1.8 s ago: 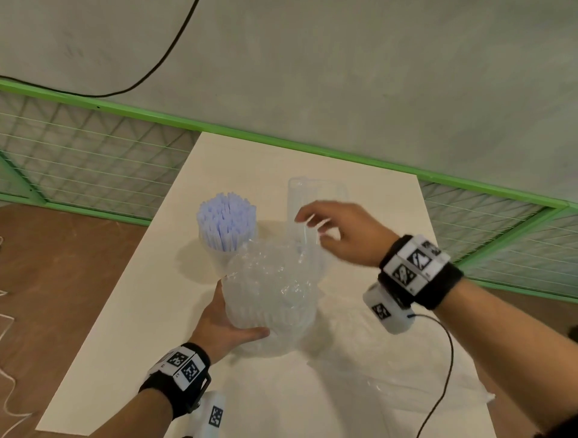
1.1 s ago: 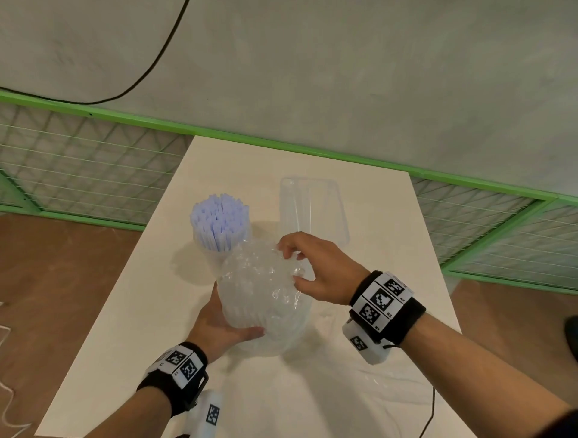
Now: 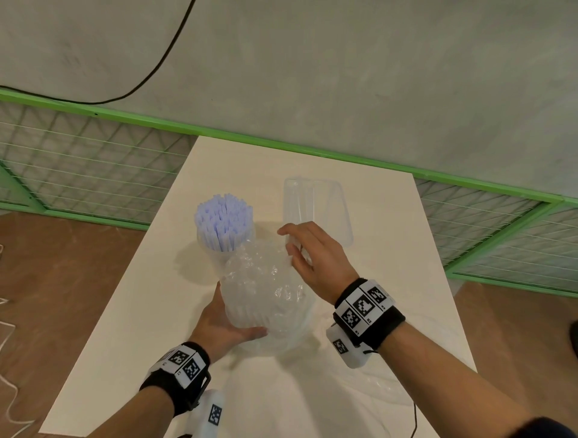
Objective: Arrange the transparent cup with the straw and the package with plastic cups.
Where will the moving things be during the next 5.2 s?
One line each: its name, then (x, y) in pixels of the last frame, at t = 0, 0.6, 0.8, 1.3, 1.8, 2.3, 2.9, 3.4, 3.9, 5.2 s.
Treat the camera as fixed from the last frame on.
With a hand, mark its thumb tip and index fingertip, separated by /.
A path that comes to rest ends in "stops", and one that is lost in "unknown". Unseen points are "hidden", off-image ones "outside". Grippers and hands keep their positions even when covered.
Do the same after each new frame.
clear rectangular plastic container: (317, 215) (317, 215) (317, 215) (317, 215) (317, 215) (317, 215) (320, 226) (320, 228) (316, 230) (312, 229)
handful of clear wrapped straws: (298, 257) (331, 214) (335, 207) (345, 162) (334, 164) (333, 169) (310, 218) hidden hidden hidden
left hand: (270, 341)/(245, 288) (268, 337)/(243, 284) (269, 335)/(243, 282) (269, 332)/(244, 286) stops
right hand: (290, 245)/(281, 231) (344, 157)/(354, 144) (350, 144)/(361, 133) (355, 85)/(359, 78) (332, 88)/(335, 84) (341, 88)/(346, 86) (348, 214)/(343, 189) (309, 220)/(310, 179) (298, 225)/(303, 201) (298, 213)/(300, 167)

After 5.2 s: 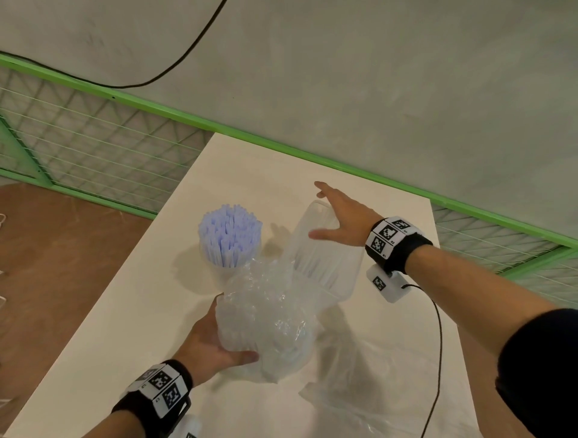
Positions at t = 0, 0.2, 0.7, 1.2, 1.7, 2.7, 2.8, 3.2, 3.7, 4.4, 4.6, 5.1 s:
large bundle of clear wrapped straws: (266, 314) (266, 315) (265, 314) (266, 313) (265, 313) (257, 306) (256, 306) (256, 306) (256, 306) (257, 307) (260, 306) (265, 307)
clear rectangular plastic container: (324, 256) (320, 256) (311, 255) (318, 262) stops
handful of clear wrapped straws: hidden hidden hidden hidden hidden (309, 326) (315, 320) (307, 315) (313, 316) (384, 285) (449, 261) (349, 231)
right hand: (309, 233)/(317, 184) (309, 217)/(308, 187) (310, 214)/(305, 193) (312, 353)/(316, 265) (288, 340)/(303, 298) (295, 303)/(303, 302) (301, 295)/(307, 288) (265, 325)/(298, 298) (292, 289)/(294, 282) (413, 206)/(430, 192) (508, 171)/(536, 156) (355, 175)/(362, 164)

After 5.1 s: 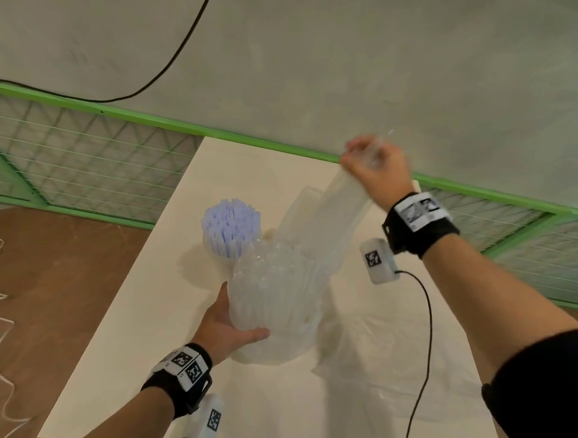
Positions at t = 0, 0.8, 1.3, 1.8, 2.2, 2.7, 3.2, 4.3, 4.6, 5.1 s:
large bundle of clear wrapped straws: (271, 292) (272, 293) (272, 292) (273, 292) (272, 292) (272, 292) (272, 292) (272, 293) (272, 294) (264, 304)
handful of clear wrapped straws: (340, 210) (320, 218) hidden hidden hidden hidden hidden hidden hidden hidden
left hand: (270, 333)/(245, 285) (270, 333)/(245, 286) (270, 331)/(247, 286) (270, 332)/(247, 285) (270, 332)/(246, 286) (270, 331)/(247, 286) (271, 331)/(247, 285) (270, 332)/(250, 289) (268, 333)/(247, 287) (263, 348)/(246, 305)
right hand: (342, 159)/(347, 148) (312, 209)/(334, 141) (314, 237)/(311, 181) (308, 213)/(304, 163) (308, 232)/(305, 176) (299, 218)/(298, 186) (292, 215)/(299, 168) (318, 232)/(308, 178) (340, 202)/(325, 173) (300, 307)/(300, 256)

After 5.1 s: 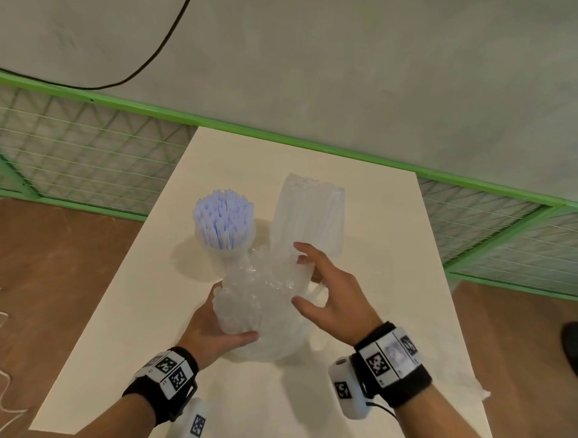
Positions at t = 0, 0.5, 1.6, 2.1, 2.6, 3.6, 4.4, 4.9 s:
large bundle of clear wrapped straws: (257, 296) (252, 298) (252, 295) (255, 296) (256, 296) (257, 296) (253, 294) (246, 295)
handful of clear wrapped straws: hidden (300, 283) (343, 256) (330, 215) hidden hidden hidden hidden
right hand: (293, 300)/(294, 248) (287, 280)/(294, 262) (368, 195)/(377, 193) (332, 163)/(332, 156) (299, 216)/(299, 170) (321, 190)/(315, 162) (282, 293)/(275, 252) (270, 288)/(273, 256)

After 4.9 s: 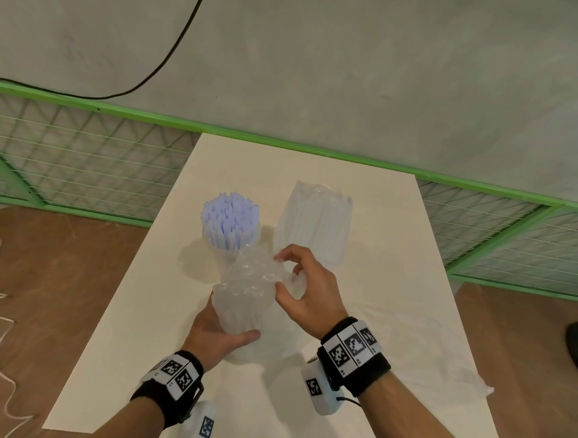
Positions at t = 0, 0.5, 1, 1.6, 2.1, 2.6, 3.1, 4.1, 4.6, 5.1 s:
handful of clear wrapped straws: (292, 281) (292, 282) (292, 289) (313, 273) (350, 189) hidden hidden hidden hidden hidden
right hand: (276, 286)/(279, 255) (283, 273)/(282, 265) (280, 285)/(275, 271) (318, 230)/(326, 215) (382, 116)/(393, 101) (303, 203)/(291, 187) (296, 198)/(289, 187) (301, 209)/(296, 187) (303, 207)/(295, 180) (275, 365)/(294, 269)

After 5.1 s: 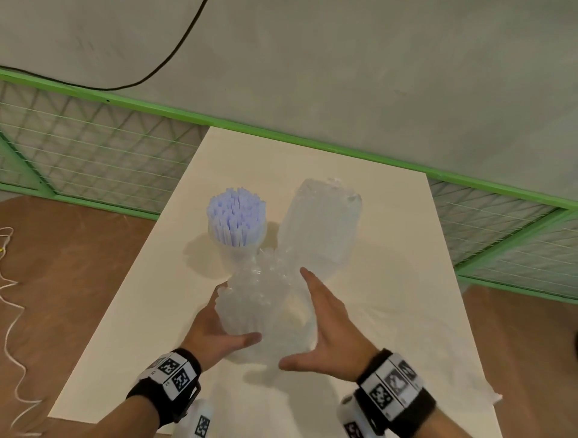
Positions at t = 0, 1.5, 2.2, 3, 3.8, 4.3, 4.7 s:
large bundle of clear wrapped straws: (253, 300) (242, 293) (238, 295) (236, 291) (237, 290) (239, 288) (242, 289)
handful of clear wrapped straws: hidden hidden (281, 285) (293, 284) (335, 222) hidden hidden
left hand: (261, 342)/(244, 298) (261, 333)/(246, 284) (264, 334)/(249, 286) (264, 330)/(245, 280) (262, 328)/(243, 281) (264, 325)/(245, 280) (272, 324)/(250, 274)
right hand: (278, 365)/(300, 268) (269, 302)/(262, 255) (270, 287)/(268, 270) (282, 250)/(284, 248) (335, 188)/(337, 179) (315, 219)/(316, 179) (258, 318)/(257, 241)

